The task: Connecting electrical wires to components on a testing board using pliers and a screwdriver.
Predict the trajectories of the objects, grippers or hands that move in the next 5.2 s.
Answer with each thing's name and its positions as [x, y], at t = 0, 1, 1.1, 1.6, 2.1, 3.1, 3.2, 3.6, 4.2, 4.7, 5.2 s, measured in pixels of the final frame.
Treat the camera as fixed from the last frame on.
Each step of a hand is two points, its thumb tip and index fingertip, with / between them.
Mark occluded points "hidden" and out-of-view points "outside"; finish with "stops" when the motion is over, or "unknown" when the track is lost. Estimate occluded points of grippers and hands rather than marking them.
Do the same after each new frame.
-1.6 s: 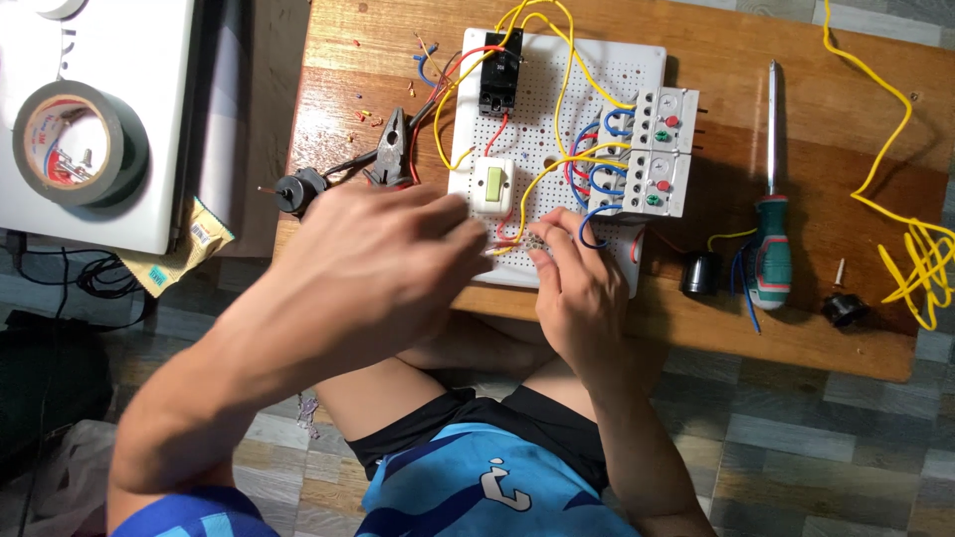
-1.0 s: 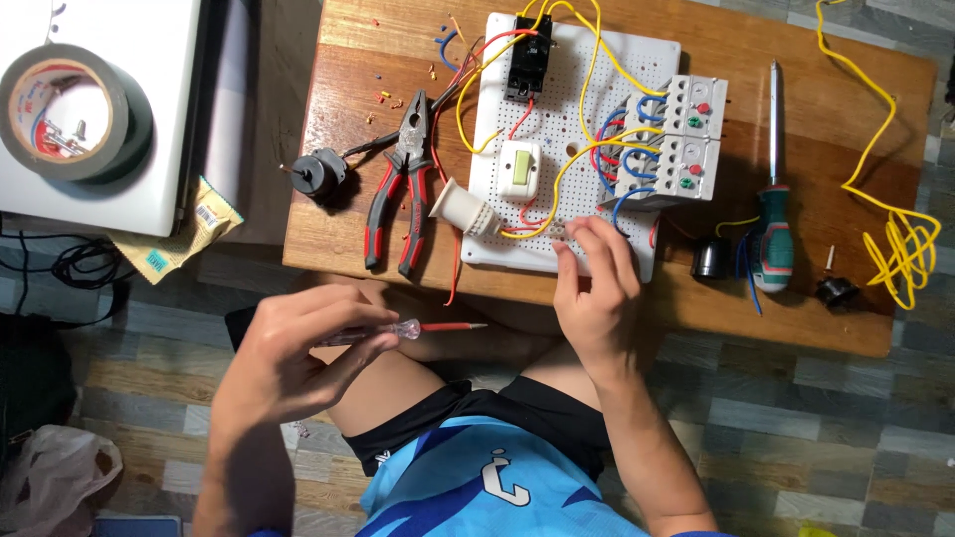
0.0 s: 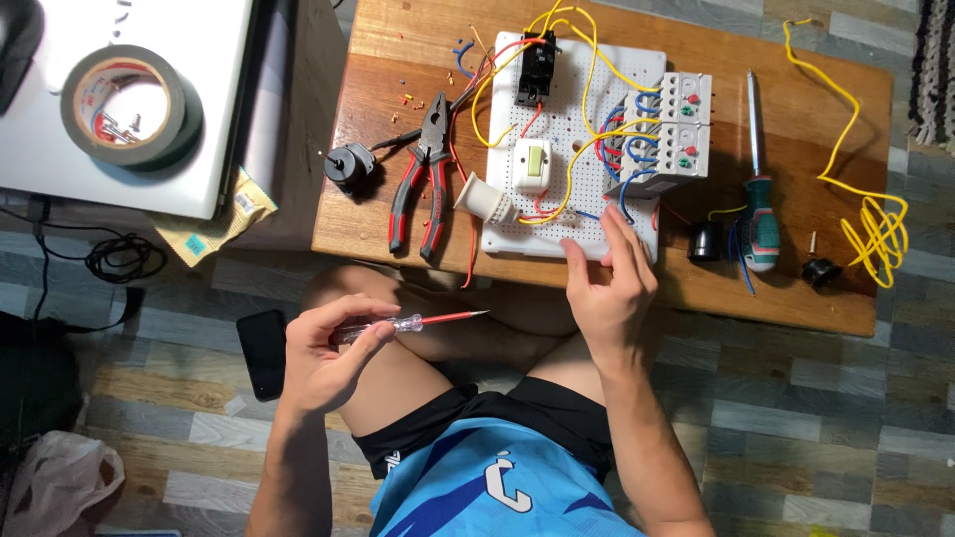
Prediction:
red tester screwdriver with clear handle: [413, 322] [550, 276] [548, 273] [551, 266] [408, 240] [552, 204] [561, 189] hidden hidden hidden hidden
left hand: [391, 326]/[395, 313] [533, 268]/[561, 229] [535, 262]/[557, 226] [546, 245]/[561, 220] [454, 249]/[453, 231] [542, 221]/[539, 211] [545, 207]/[546, 193] [558, 189]/[551, 182] [579, 178]/[558, 198] [597, 175]/[573, 186] [589, 165]/[573, 173]
right hand: [563, 236]/[599, 216] [578, 250]/[592, 224] [581, 247]/[596, 218] [593, 253]/[602, 234] [635, 281]/[639, 277] [575, 249]/[584, 230] [567, 239]/[575, 213] [553, 246]/[562, 215] [562, 251]/[566, 237] [564, 246]/[568, 240] [560, 244]/[564, 225]

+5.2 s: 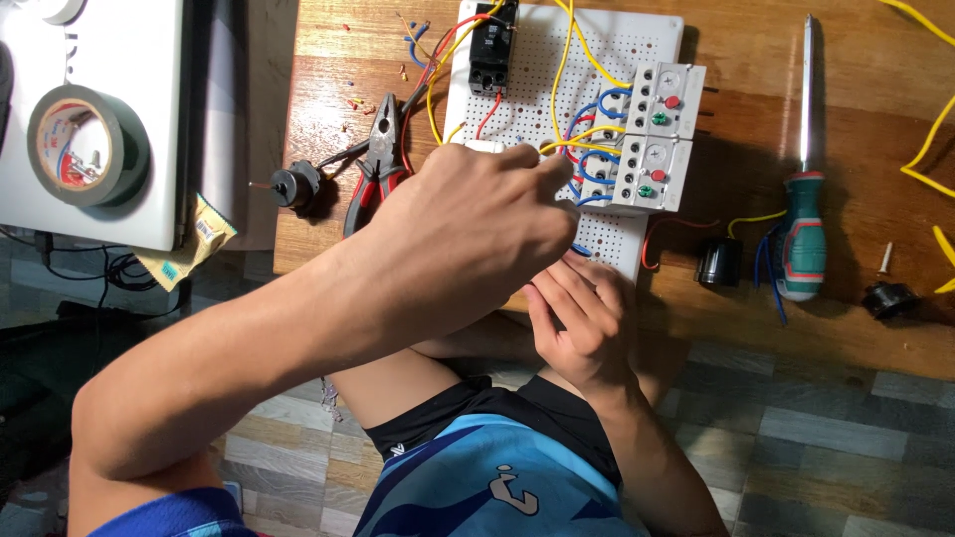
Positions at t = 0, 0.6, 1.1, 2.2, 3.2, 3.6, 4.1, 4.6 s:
left hand: [527, 221]/[505, 232] [530, 237]/[539, 229] [532, 293]/[545, 218] [544, 254]/[515, 257] [533, 223]/[545, 204] [535, 225]/[551, 198] [537, 232]/[554, 205] [491, 258]/[486, 216]

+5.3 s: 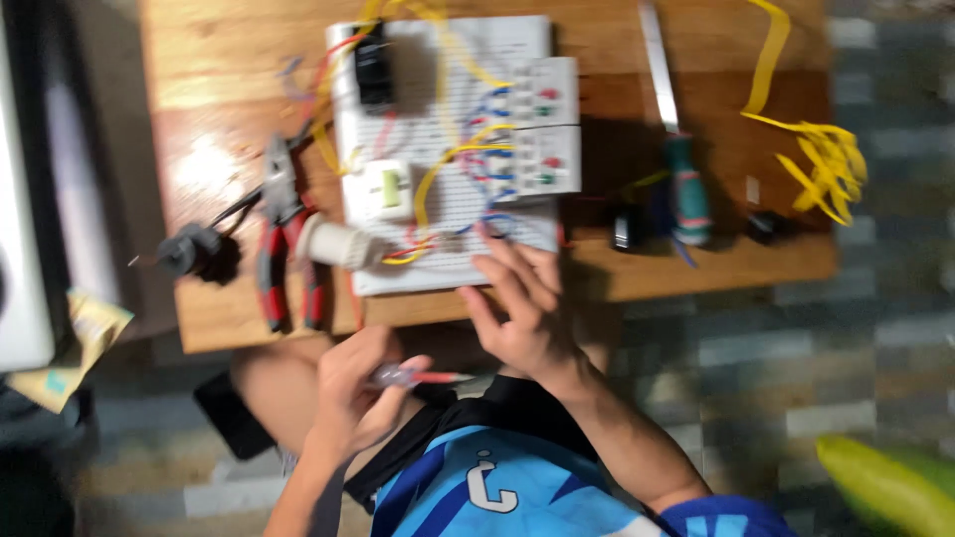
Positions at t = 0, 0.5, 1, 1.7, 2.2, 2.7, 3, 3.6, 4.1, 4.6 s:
red tester screwdriver with clear handle: [409, 376] [407, 396] [445, 389] [444, 388] [441, 384] [350, 350] [342, 366] [355, 362] [356, 341] [358, 339]
short straight blue wire: [677, 242] [674, 233] [672, 227] [636, 256] [577, 273] [486, 340] [476, 352] [514, 317] [608, 230] [592, 233]
left hand: [421, 364]/[396, 378] [412, 407]/[400, 412] [452, 410]/[439, 419] [455, 411]/[442, 422] [452, 408]/[448, 413] [445, 345]/[392, 390] [437, 350]/[387, 394] [430, 357]/[392, 388] [409, 352]/[384, 381] [404, 362]/[405, 363]
right hand: [466, 289]/[472, 260] [663, 254]/[662, 258] [691, 248]/[698, 244] [665, 280]/[685, 273] [608, 293]/[635, 276] [524, 340]/[538, 328] [517, 348]/[527, 338] [555, 324]/[571, 316] [649, 249]/[673, 249] [657, 174]/[678, 175]

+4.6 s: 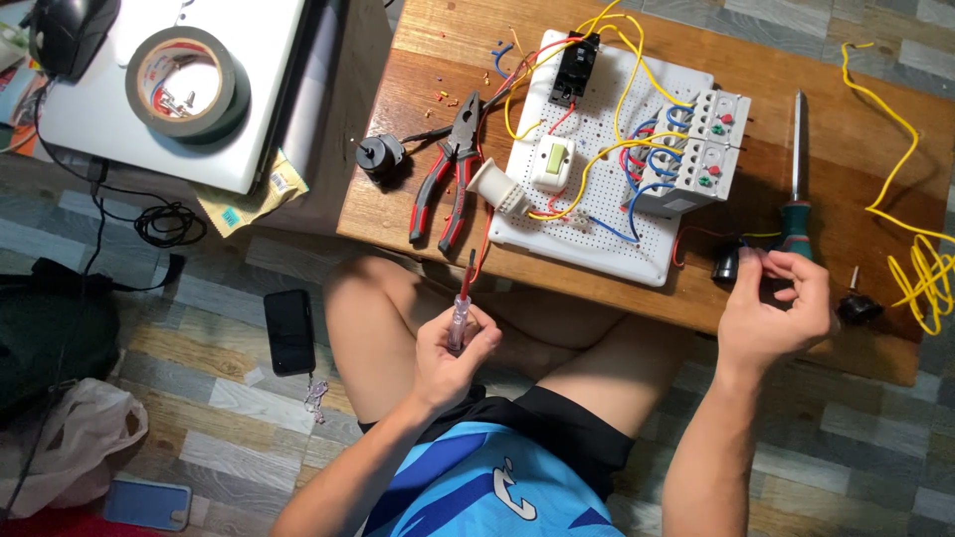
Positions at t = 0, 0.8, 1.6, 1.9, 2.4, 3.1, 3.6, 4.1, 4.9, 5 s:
red tester screwdriver with clear handle: [463, 303] [420, 294] [407, 302] [410, 304] [410, 305] [405, 307] [449, 288] [464, 272] [480, 307] [475, 300]
short straight blue wire: [700, 265] [695, 240] stops
curved yellow wire piece: [516, 82] [516, 82] [544, 78] [556, 54] outside outside [536, 306] [534, 333] [630, 333] [703, 307]
long red wire piece: [482, 122] [482, 122] [482, 122] [503, 107] [556, 82] [536, 124] stops
left hand: [495, 336]/[494, 339] [452, 328]/[452, 338] [441, 329]/[441, 341] [444, 331]/[443, 343] [446, 336]/[445, 345] [445, 340]/[440, 347] [523, 306]/[467, 340] [530, 310]/[480, 331] [529, 344]/[490, 361] [523, 332]/[482, 351]
right hand: [750, 254]/[770, 257] [827, 191]/[842, 179] [588, 47]/[582, 50] [586, 33]/[592, 39] outside outside [549, 340]/[542, 328] [574, 341]/[556, 338] [655, 320]/[628, 288] [652, 307]/[631, 278]

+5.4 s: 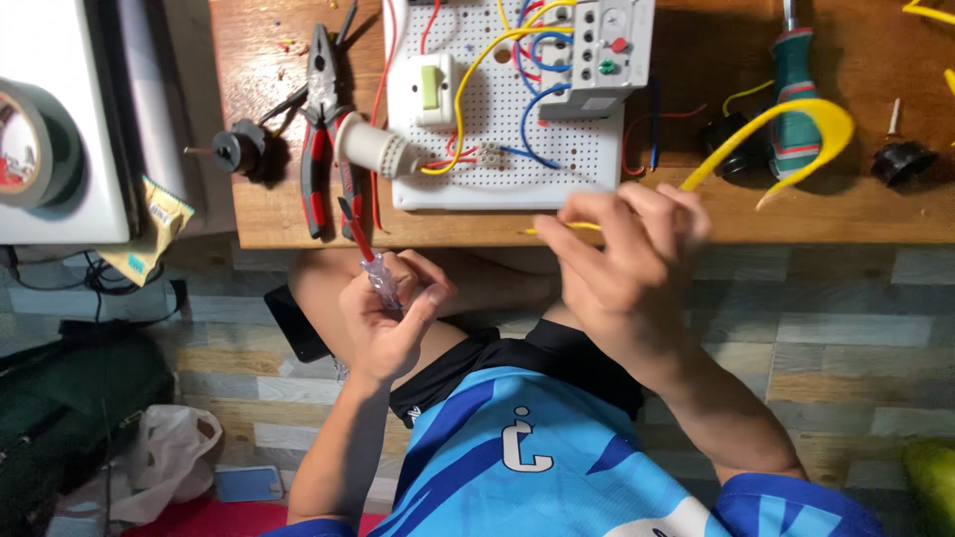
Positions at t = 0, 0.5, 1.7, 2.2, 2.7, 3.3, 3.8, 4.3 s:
red tester screwdriver with clear handle: [372, 264] [355, 237] [441, 180] [450, 175] hidden hidden hidden hidden
curved yellow wire piece: [731, 145] [673, 126] [674, 133] [668, 135] [671, 135] [674, 135] [676, 134] [683, 153]
left hand: [444, 298]/[407, 307] [428, 269]/[396, 276] [407, 198]/[409, 188] [419, 177]/[423, 169] [454, 148]/[469, 118] [487, 149]/[460, 112] [481, 144]/[467, 103] [479, 135]/[448, 110]
right hand: [561, 228]/[536, 219] [534, 195]/[512, 183] [542, 210]/[519, 199] [532, 206]/[516, 195] [532, 204]/[517, 191] [536, 204]/[520, 190] [534, 203]/[522, 191] [539, 229]/[520, 219]

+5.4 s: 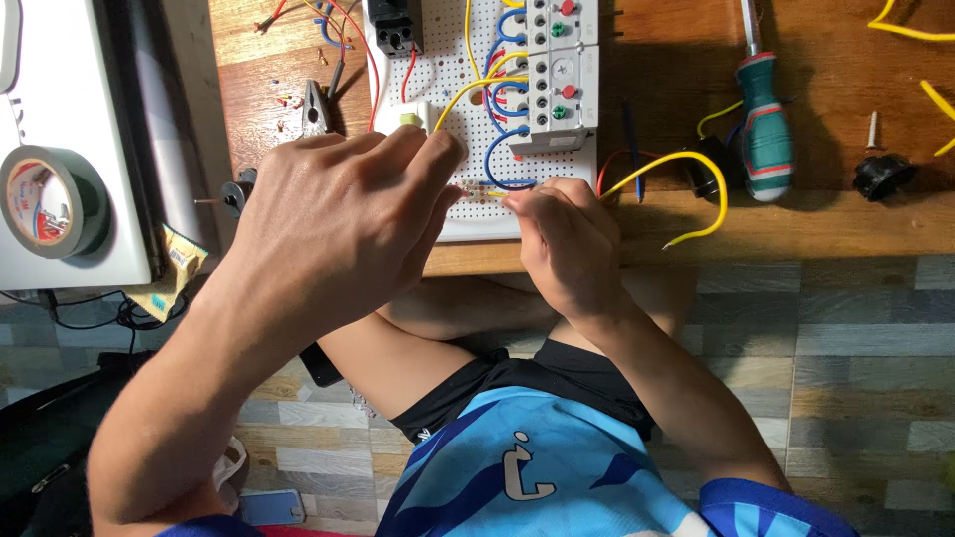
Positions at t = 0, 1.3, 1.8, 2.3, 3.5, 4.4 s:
curved yellow wire piece: [660, 161] [664, 168] [664, 159] [668, 154] [634, 134] [633, 143]
left hand: [450, 176]/[445, 133] [454, 176]/[450, 132] [435, 178]/[436, 157] [449, 170]/[428, 163] [444, 166]/[432, 161] [443, 152]/[418, 133]
right hand: [518, 199]/[514, 197] [511, 199]/[516, 199] [510, 195]/[510, 191] [515, 193]/[508, 189] [488, 203]/[488, 189] [498, 191]/[495, 189]

